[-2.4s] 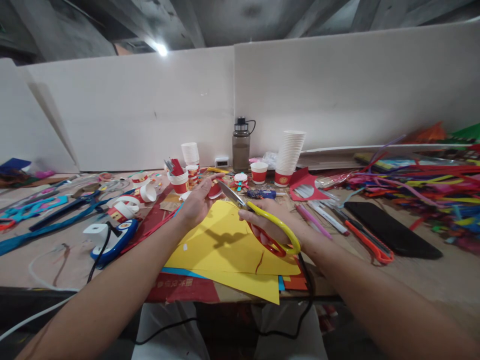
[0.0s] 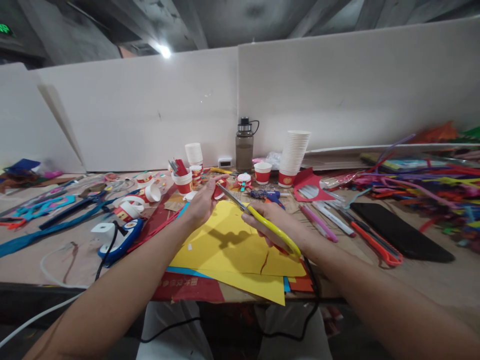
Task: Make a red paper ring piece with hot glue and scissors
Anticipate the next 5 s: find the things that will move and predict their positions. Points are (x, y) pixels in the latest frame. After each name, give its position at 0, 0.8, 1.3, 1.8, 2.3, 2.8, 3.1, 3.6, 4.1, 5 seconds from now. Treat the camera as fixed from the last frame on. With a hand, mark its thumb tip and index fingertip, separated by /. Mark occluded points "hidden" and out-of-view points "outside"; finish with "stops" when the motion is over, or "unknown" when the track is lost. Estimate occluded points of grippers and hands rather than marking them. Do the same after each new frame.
red paper ring piece: (219, 191) (217, 192) (215, 194) (215, 187) (216, 190) (218, 194) (217, 195) (215, 196) (215, 198) (215, 200)
scissors with yellow and red handles: (251, 211) (249, 213) (259, 198) (259, 198) (258, 200) (257, 201) stops
left hand: (214, 177)/(227, 176) (213, 178)/(224, 177) (214, 181)/(221, 185) (221, 184)/(220, 181) (222, 189)/(221, 183) (223, 188)/(222, 187) (222, 189)/(223, 187) (221, 188)/(222, 189) stops
right hand: (242, 216)/(251, 224) (240, 222)/(246, 226) (254, 204)/(250, 199) (259, 203)/(254, 191) (257, 206)/(254, 192) (261, 205)/(253, 193) (261, 206)/(252, 194) (258, 207)/(251, 197) (263, 204)/(253, 194) (264, 205)/(253, 198)

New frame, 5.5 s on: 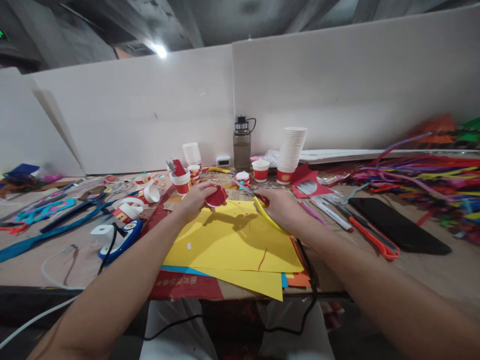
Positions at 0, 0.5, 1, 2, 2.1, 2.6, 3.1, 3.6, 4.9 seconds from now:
red paper ring piece: (215, 197) (232, 210) (236, 214) (225, 192) (228, 191) (245, 196) (240, 212) (220, 194) (217, 188)
scissors with yellow and red handles: (255, 199) (258, 189) (247, 200) (259, 187) (258, 187) (267, 181) (250, 199) (263, 191) (252, 209)
left hand: (219, 188)/(222, 187) (240, 202)/(240, 205) (243, 210)/(247, 212) (222, 185)/(219, 184) (223, 185)/(220, 184) (244, 202)/(235, 198) (239, 196)/(253, 206) (217, 186)/(230, 183) (216, 185)/(225, 177)
right hand: (255, 203)/(250, 198) (246, 198)/(244, 184) (246, 207)/(236, 194) (245, 199)/(248, 183) (241, 200)/(243, 184) (253, 195)/(255, 176) (253, 206)/(243, 191) (249, 200)/(248, 192) (240, 215)/(252, 225)

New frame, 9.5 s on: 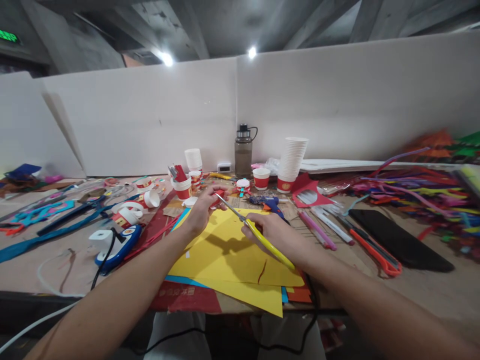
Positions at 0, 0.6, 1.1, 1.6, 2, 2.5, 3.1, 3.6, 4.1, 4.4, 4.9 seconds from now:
scissors with yellow and red handles: (248, 222) (253, 219) (252, 220) (252, 220) (251, 221) (250, 220) (252, 217) (259, 200) (247, 208) (255, 204) (253, 205)
left hand: (220, 196)/(226, 190) (215, 192)/(224, 187) (218, 194)/(227, 189) (216, 191)/(226, 189) (217, 193)/(226, 189) (217, 192)/(223, 189) (206, 186)/(216, 192) (217, 195)/(214, 192) (217, 194)/(217, 192) stops
right hand: (244, 229)/(252, 237) (244, 224)/(252, 236) (243, 224)/(245, 237) (242, 226)/(246, 237) (243, 227)/(249, 238) (240, 227)/(249, 236) (253, 222)/(253, 217) (257, 210)/(252, 195) (247, 213)/(245, 198) (255, 212)/(252, 196) (257, 214)/(251, 197)

